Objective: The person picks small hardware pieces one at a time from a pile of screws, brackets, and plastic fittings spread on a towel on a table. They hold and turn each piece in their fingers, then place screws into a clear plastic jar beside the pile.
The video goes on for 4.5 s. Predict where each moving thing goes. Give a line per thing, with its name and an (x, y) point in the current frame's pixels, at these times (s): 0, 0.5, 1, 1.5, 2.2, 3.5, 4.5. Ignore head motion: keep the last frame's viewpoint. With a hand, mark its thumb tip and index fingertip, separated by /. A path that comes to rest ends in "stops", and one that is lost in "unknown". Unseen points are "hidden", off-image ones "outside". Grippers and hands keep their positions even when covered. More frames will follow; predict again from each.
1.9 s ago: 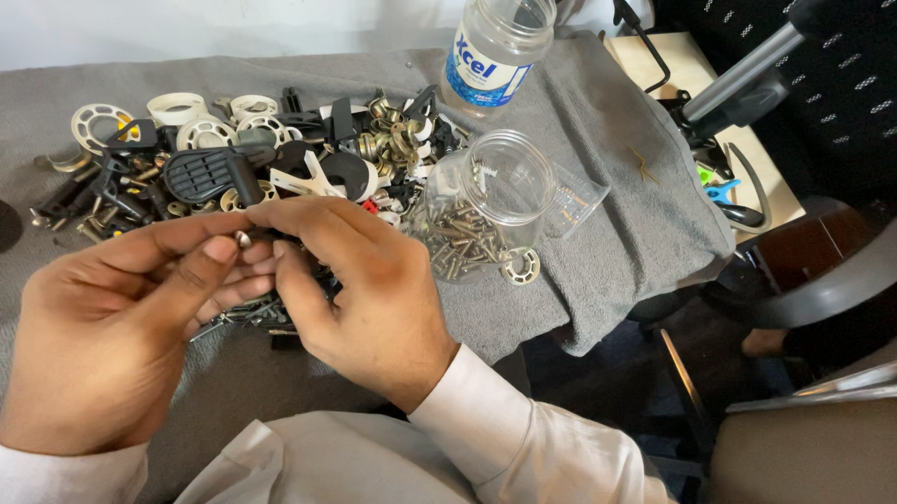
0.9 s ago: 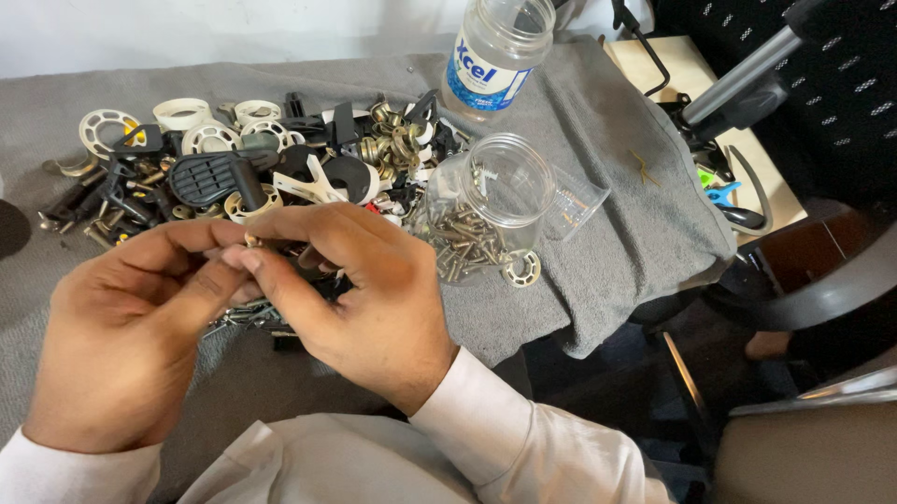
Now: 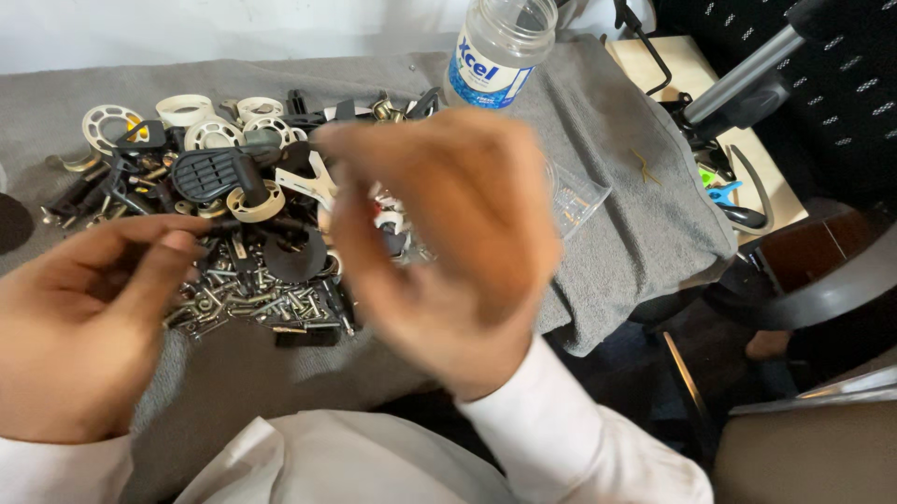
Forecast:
small silver screw: (355, 206) (502, 150) hidden hidden hidden hidden hidden
small metal screw: hidden hidden hidden hidden hidden (175, 222) (259, 229)
left hand: (181, 241)/(187, 227) (138, 280)/(123, 262) (148, 264)/(111, 235) (136, 256)/(125, 251) (143, 254)/(99, 234) (139, 221)/(102, 195) (230, 249)/(238, 217)
right hand: (362, 182)/(349, 162) (500, 164)/(498, 151) (403, 198)/(394, 182) (306, 248)/(291, 238) (291, 264)/(276, 256) (268, 262)/(255, 230) (275, 229)/(288, 207)

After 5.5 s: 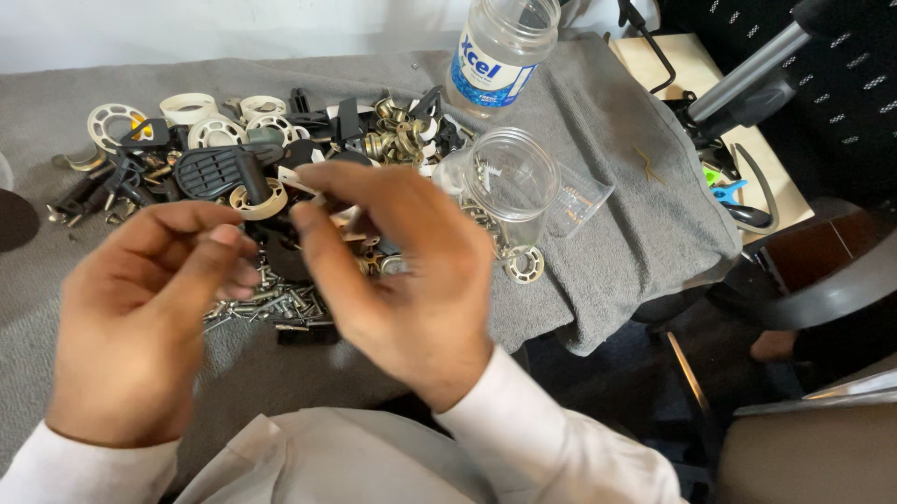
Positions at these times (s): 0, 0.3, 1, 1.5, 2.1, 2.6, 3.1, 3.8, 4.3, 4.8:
small metal screw: (317, 200) (445, 129) hidden hidden hidden hidden hidden hidden hidden hidden
long brass-colored screw: hidden hidden hidden hidden (106, 227) (200, 221) (224, 211) (282, 197) (488, 126) hidden
left hand: (223, 238)/(230, 220) (160, 243)/(146, 235) (158, 273)/(139, 255) (126, 250)/(115, 255) (78, 220)/(66, 190) (157, 222)/(176, 195) (202, 235)/(248, 225) (215, 232)/(229, 224) (155, 274)/(128, 260) (147, 273)/(136, 273)
right hand: (312, 215)/(314, 181) (453, 144)/(452, 116) (492, 157)/(481, 151) (360, 208)/(341, 184) (287, 246)/(275, 233) (229, 250)/(231, 216) (238, 229)/(247, 203) (279, 212)/(292, 187) (492, 130)/(492, 119) (462, 159)/(456, 151)

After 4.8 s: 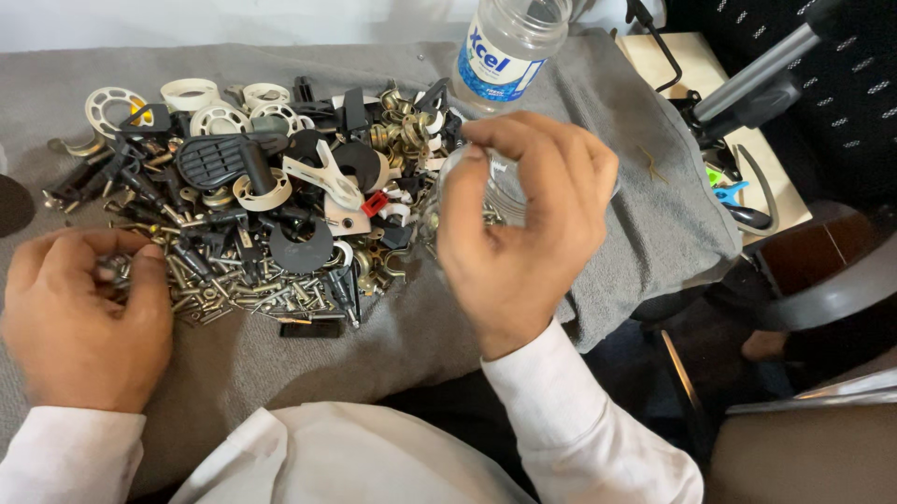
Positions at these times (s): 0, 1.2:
left hand: (145, 262)/(134, 262) (91, 200)/(108, 186)
right hand: (478, 153)/(472, 145) (286, 240)/(276, 226)

